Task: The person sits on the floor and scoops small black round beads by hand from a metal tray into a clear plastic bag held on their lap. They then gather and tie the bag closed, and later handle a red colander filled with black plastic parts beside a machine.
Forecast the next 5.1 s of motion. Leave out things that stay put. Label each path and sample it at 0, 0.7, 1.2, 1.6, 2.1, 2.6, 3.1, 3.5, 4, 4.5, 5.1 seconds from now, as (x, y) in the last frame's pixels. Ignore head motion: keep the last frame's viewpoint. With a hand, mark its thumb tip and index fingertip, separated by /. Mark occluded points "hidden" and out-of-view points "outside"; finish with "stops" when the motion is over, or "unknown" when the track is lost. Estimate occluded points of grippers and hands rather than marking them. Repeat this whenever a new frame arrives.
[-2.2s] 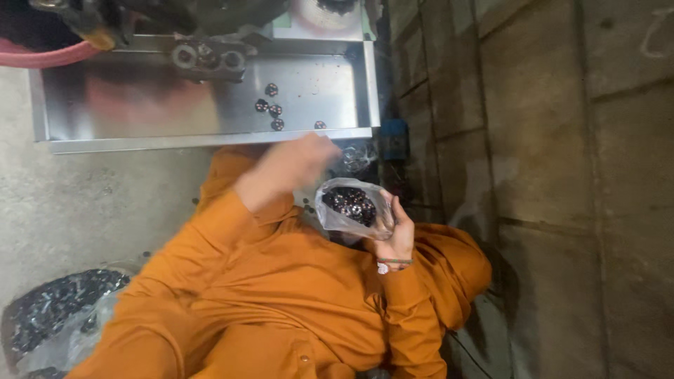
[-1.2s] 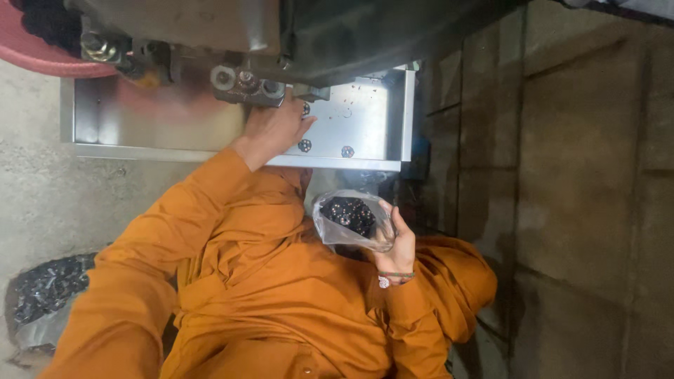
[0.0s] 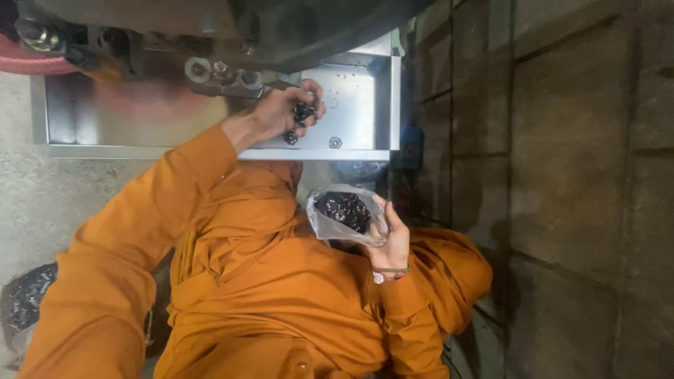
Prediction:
clear plastic bag of black parts: (344, 215) (352, 212) (352, 214) (372, 217) (357, 212) (354, 213) (354, 213) (361, 210) (364, 219) (355, 264) (334, 234)
small black round part: (291, 138) (291, 138) (291, 138) (291, 138) (292, 139) (293, 140) (328, 155) hidden hidden hidden hidden
left hand: (313, 97)/(317, 101) (356, 81)/(370, 62) (365, 95)/(365, 87) (367, 233)/(379, 223) (347, 95)/(355, 84) (305, 131)/(289, 115) (337, 166)/(323, 157) (351, 204)/(339, 179) (330, 200)/(322, 206) (304, 291)/(292, 295) (293, 268)/(300, 274)
right hand: (390, 202)/(370, 195) (401, 209)/(383, 198) (400, 213)/(382, 201) (405, 206)/(389, 199) (403, 212)/(385, 199) (406, 208)/(386, 197) (403, 210)/(385, 198) (405, 208)/(388, 198) (427, 222)/(410, 213) (443, 243)/(419, 221) (390, 198)/(377, 179)

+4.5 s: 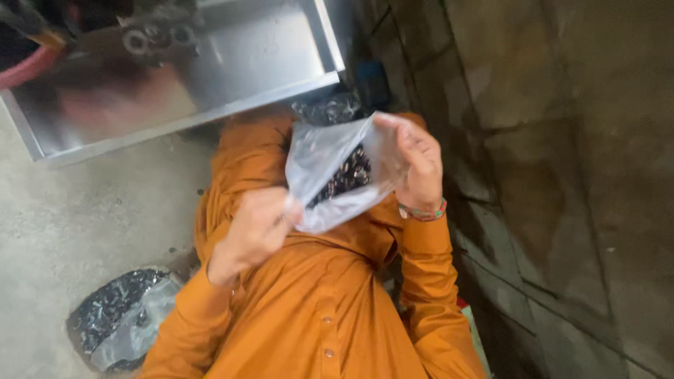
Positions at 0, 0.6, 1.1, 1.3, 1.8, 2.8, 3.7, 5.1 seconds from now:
clear plastic bag of black parts: (337, 175) (310, 156) (329, 150) (327, 145) (329, 150) (313, 152) (292, 176) (313, 182)
left hand: (300, 209)/(294, 219) (285, 194)/(294, 200) (283, 158)/(318, 150) (285, 128)/(278, 127) (305, 158)/(289, 149) (299, 144)/(266, 144) (344, 211)/(340, 233) (328, 169)/(329, 159)
right hand: (406, 131)/(382, 122) (346, 107)/(332, 97) (358, 136)/(345, 124) (369, 122)/(365, 108) (365, 166)/(357, 154) (374, 161)/(385, 160) (299, 173)/(291, 192) (331, 184)/(341, 175)

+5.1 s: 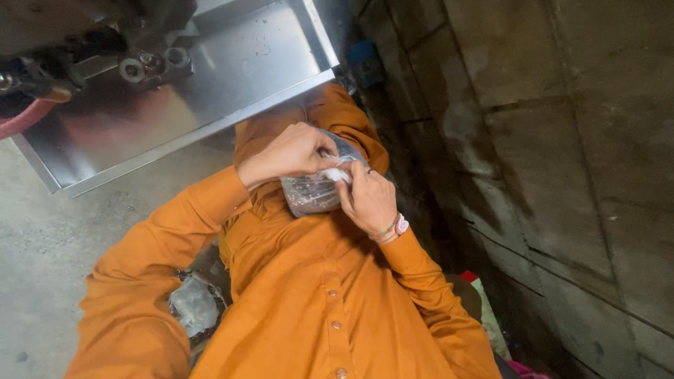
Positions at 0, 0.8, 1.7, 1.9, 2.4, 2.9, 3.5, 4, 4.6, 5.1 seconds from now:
clear plastic bag of black parts: (319, 179) (319, 166) (316, 162) (316, 161) (315, 164) (315, 169) (321, 170) (295, 164) (301, 162) (317, 162)
left hand: (332, 164)/(333, 154) (341, 197)/(349, 176) (332, 194)/(339, 183) (336, 189)/(337, 179) (336, 188)/(331, 182) (304, 184)/(301, 178) (311, 181)/(303, 176) (281, 182)/(272, 178) (297, 185)/(287, 182) (298, 177)/(287, 174)
right hand: (338, 179)/(346, 170) (354, 183)/(350, 192) (355, 172)/(344, 174) (354, 201)/(341, 177) (354, 202)/(355, 169) (361, 183)/(342, 173) (349, 166)/(358, 160) (357, 175)/(362, 163) (321, 163)/(328, 162) (348, 157)/(354, 182)

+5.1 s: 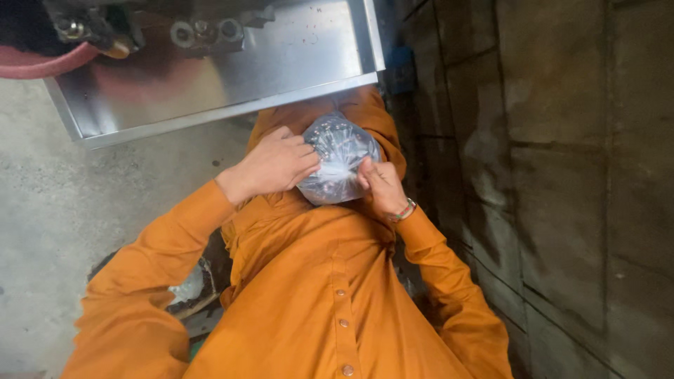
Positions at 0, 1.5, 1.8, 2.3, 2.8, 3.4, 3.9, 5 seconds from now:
clear plastic bag of black parts: (336, 160) (336, 154) (335, 157) (338, 151) (338, 147) (334, 150) (330, 145) (324, 147)
left hand: (316, 172)/(305, 167) (312, 163)/(306, 158) (342, 157)/(337, 147) (340, 164)/(346, 155) (338, 162)/(342, 156) (334, 158)/(337, 143) (341, 175)/(343, 166) (321, 177)/(317, 153)
right hand: (368, 161)/(366, 187) (366, 147)/(358, 171) (349, 158)/(340, 169) (360, 143)/(343, 156) (342, 160)/(346, 146) (353, 166)/(350, 162) (357, 153)/(354, 148) (342, 146)/(344, 142)

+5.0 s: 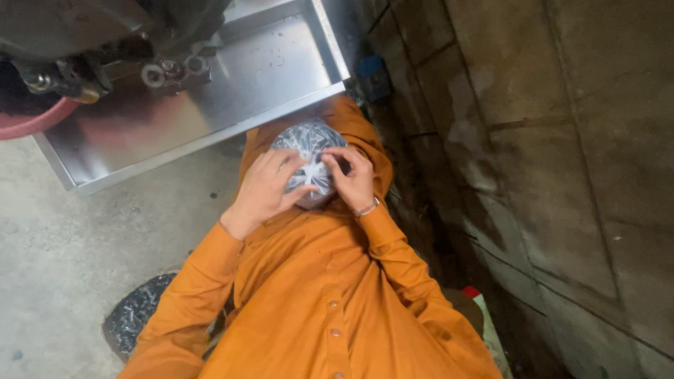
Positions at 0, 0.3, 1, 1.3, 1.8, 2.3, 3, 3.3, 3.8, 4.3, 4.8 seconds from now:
clear plastic bag of black parts: (310, 161) (309, 161) (334, 174) (355, 138) (327, 165) (361, 156) (352, 152) (347, 149) stops
red colander of black parts: hidden outside outside outside outside outside outside outside outside (286, 63) (290, 31)
left hand: (310, 189)/(301, 166) (314, 183)/(313, 168) (273, 151)/(270, 146) (251, 105)/(244, 92) (241, 113)/(232, 107) (238, 120)/(229, 113) (344, 160)/(340, 122) (348, 122)/(351, 94) outside (280, 124)/(288, 110) (282, 98)/(290, 82)
right hand: (326, 157)/(327, 153) (317, 187)/(320, 163) (346, 160)/(352, 153) (363, 136)/(366, 135) (337, 154)/(341, 157) (373, 138)/(375, 139) (365, 97)/(347, 80) (419, 88)/(400, 76) (401, 83)/(386, 77) (358, 94)/(354, 76) (341, 95)/(342, 78)

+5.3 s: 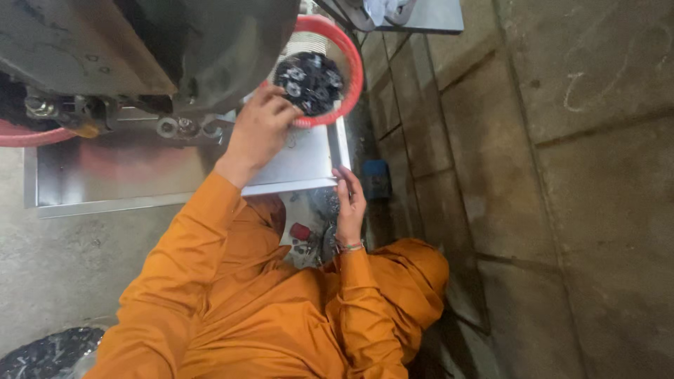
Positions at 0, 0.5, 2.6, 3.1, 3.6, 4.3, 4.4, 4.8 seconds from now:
red colander of black parts: (311, 74) (283, 138) hidden hidden hidden (280, 137) stops
left hand: (285, 122)/(295, 114) (255, 184)/(269, 170) unknown
right hand: (343, 182)/(342, 168) (349, 182)/(343, 169) (388, 220)/(385, 204) (388, 215)/(382, 203) (383, 221)/(382, 210) (415, 216)/(411, 204) (410, 209)/(406, 198) (391, 194)/(386, 184)

